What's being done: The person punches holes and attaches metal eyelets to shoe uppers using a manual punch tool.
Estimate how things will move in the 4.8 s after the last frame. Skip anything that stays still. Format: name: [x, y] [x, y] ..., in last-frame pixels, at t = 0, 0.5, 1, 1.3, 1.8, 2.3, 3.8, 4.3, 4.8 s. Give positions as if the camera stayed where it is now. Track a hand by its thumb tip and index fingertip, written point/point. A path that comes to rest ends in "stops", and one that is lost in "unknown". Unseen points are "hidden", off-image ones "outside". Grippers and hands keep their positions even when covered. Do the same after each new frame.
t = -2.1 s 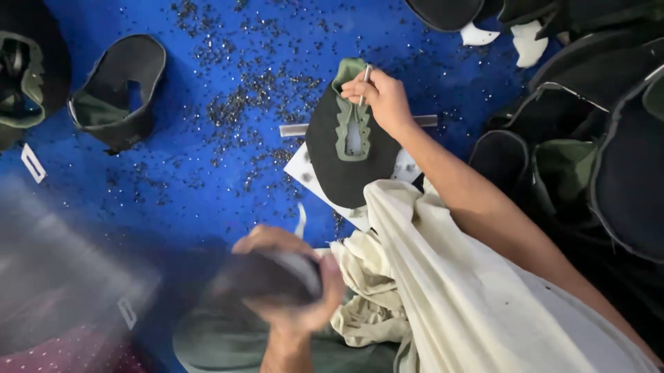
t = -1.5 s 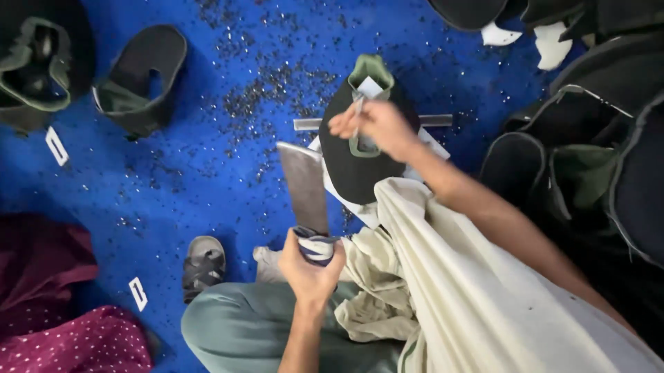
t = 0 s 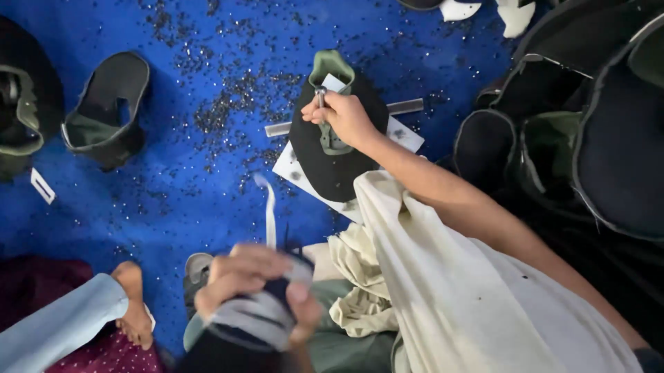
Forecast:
metal hole punch: [321, 100] [328, 87] [331, 72] [377, 56] [446, 33] outside hidden [347, 119] [349, 137]
metal striking bar with wrapped handle: [244, 337] [226, 330] [212, 212] [312, 147] [328, 261] [328, 261] [328, 261] [325, 241] [245, 339]
black shoe upper with green trim: [337, 135] [337, 135] [337, 135] [337, 135] [337, 135] [253, 18] hidden hidden hidden
black shoe upper with green trim: [420, 4] [420, 4] [420, 4] [420, 4] [420, 4] outside [340, 124] [332, 134] [332, 134]
left hand: [311, 261]/[271, 253] [323, 245]/[280, 241] [321, 234]/[284, 232] [328, 195]/[301, 184] [313, 176]/[273, 162] [269, 62]/[247, 49] [347, 205]/[351, 173] [341, 277]/[311, 250] [328, 303]/[279, 276]
right hand: [317, 113]/[311, 115] [321, 90]/[320, 94] [323, 70]/[320, 77] [322, 95]/[316, 87] [422, 32]/[428, 17] outside [381, 157]/[378, 154] [344, 128]/[341, 129] [347, 140]/[333, 136]

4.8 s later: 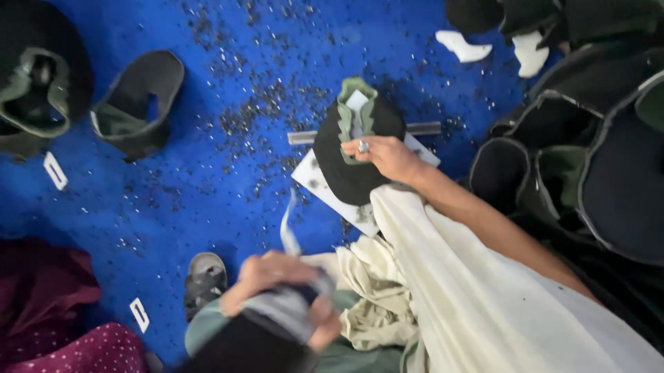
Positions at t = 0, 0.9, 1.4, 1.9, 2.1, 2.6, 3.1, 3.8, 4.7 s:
metal hole punch: [363, 147] [362, 127] [362, 116] [367, 96] [366, 98] [363, 103] [343, 130] [342, 115] [347, 98]
metal striking bar with wrapped handle: [254, 337] [354, 184] [287, 318] [263, 320] [344, 166] [314, 217] [250, 233] [183, 312] [305, 183]
left hand: [335, 308]/[290, 276] [359, 229]/[338, 220] [341, 257]/[324, 245] [334, 249]/[296, 245] [357, 217]/[336, 201] [349, 201]/[330, 200] [326, 270]/[298, 269] [326, 266]/[287, 265] [333, 228]/[315, 223]
right hand: [360, 150]/[347, 144] [363, 148]/[348, 144] [361, 119]/[350, 119] [359, 100]/[356, 102] [358, 120]/[349, 110] [357, 105]/[355, 98] [336, 135]/[331, 138] [336, 114]/[333, 119] [340, 113]/[333, 116]

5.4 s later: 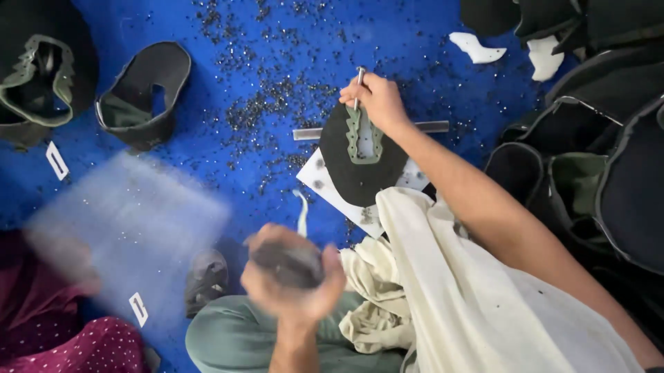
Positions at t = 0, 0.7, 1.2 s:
metal hole punch: [358, 87] [407, 84] [503, 4]
metal striking bar with wrapped handle: [202, 249] [354, 252] [354, 252]
left hand: [330, 232]/[298, 235] [315, 183]/[284, 169] [486, 173]/[472, 165]
right hand: [351, 87]/[349, 92] [412, 67]/[393, 69] [474, 12]/[456, 12]

